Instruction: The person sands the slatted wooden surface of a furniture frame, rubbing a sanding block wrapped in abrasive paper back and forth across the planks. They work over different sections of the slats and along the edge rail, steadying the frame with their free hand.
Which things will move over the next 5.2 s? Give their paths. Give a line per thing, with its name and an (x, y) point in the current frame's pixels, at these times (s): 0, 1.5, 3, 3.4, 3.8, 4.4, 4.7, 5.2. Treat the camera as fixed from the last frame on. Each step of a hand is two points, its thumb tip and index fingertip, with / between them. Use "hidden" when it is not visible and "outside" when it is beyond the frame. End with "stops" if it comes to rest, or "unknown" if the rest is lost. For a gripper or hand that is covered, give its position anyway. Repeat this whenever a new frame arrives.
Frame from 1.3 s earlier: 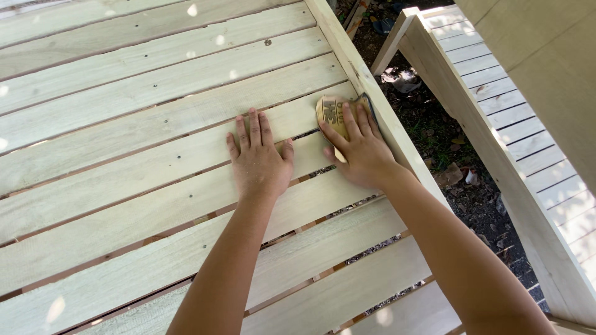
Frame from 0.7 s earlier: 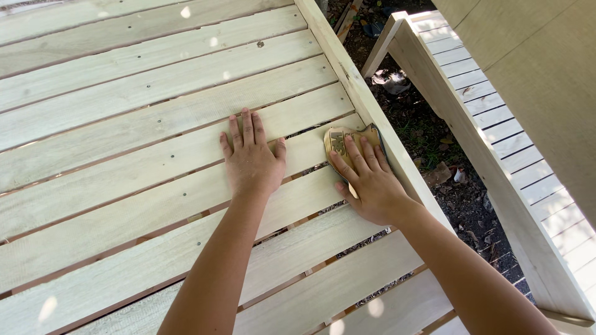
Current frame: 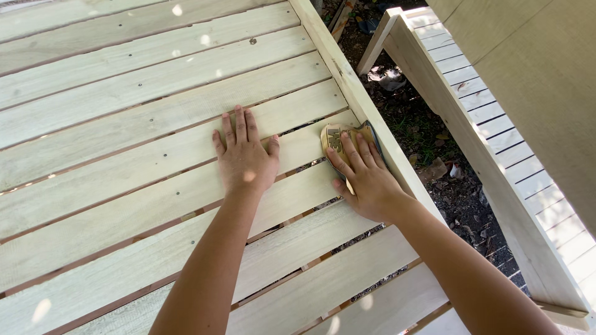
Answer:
tan sandpaper-wrapped sanding block: (349, 148) (278, 141) (264, 124) (383, 90) (344, 78) (383, 125) (337, 53) (365, 114)
left hand: (275, 136)/(245, 109) (222, 147)/(198, 124) (218, 144)/(198, 126) (265, 142)/(238, 119) (293, 131)/(270, 101) (291, 122)/(271, 93) stops
right hand: (335, 180)/(329, 145) (250, 175)/(252, 139) (239, 150)/(233, 121) (377, 131)/(373, 83) (334, 97)/(334, 71) (361, 153)/(363, 121) (318, 78)/(321, 47) (360, 137)/(367, 100)

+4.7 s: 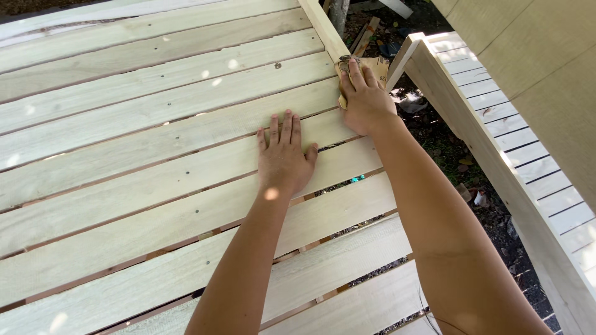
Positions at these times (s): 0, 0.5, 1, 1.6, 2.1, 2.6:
tan sandpaper-wrapped sanding block: (360, 78) (388, 140) (383, 122) (362, 77) (382, 113) (403, 145)
right hand: (341, 102)/(344, 72) (381, 162)/(390, 125) (385, 155)/(381, 109) (343, 98)/(347, 65) (360, 137)/(361, 115) (375, 169)/(380, 135)

